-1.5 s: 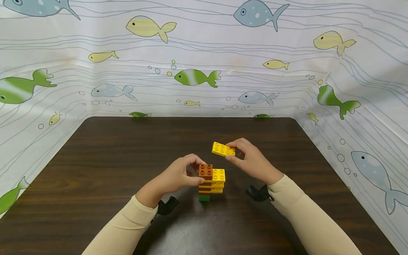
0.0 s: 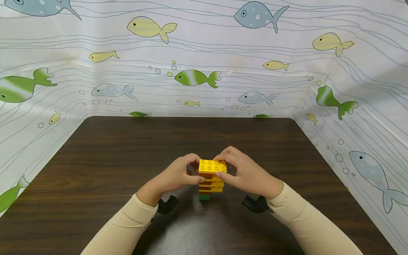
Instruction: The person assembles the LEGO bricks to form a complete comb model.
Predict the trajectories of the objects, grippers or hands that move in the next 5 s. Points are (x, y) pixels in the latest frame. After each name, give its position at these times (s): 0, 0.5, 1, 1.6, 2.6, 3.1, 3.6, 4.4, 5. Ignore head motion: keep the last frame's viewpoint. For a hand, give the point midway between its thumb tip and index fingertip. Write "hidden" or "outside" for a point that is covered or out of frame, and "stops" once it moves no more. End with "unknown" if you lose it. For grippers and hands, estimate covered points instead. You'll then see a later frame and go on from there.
left hand: (200, 176) (199, 176) (200, 175) (203, 171) (202, 171) (202, 170) (195, 170) (195, 180) (200, 184)
right hand: (213, 172) (212, 172) (212, 172) (213, 172) (213, 172) (213, 171) (220, 167) (216, 181) (215, 185)

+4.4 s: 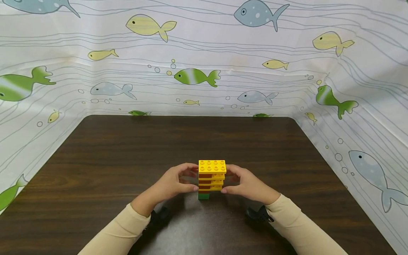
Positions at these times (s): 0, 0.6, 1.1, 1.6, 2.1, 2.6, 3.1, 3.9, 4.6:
flat yellow 2x4 LEGO plate: (212, 166) (212, 166) (212, 164) (210, 155) (206, 145) (205, 138) (203, 135) (203, 137) (203, 139)
yellow, orange and green LEGO comb model: (209, 181) (209, 181) (209, 180) (206, 174) (203, 167) (202, 161) stops
left hand: (195, 179) (199, 184) (200, 183) (196, 176) (194, 169) (193, 161) stops
right hand: (216, 180) (214, 184) (214, 183) (211, 177) (210, 168) (209, 161) (210, 158) stops

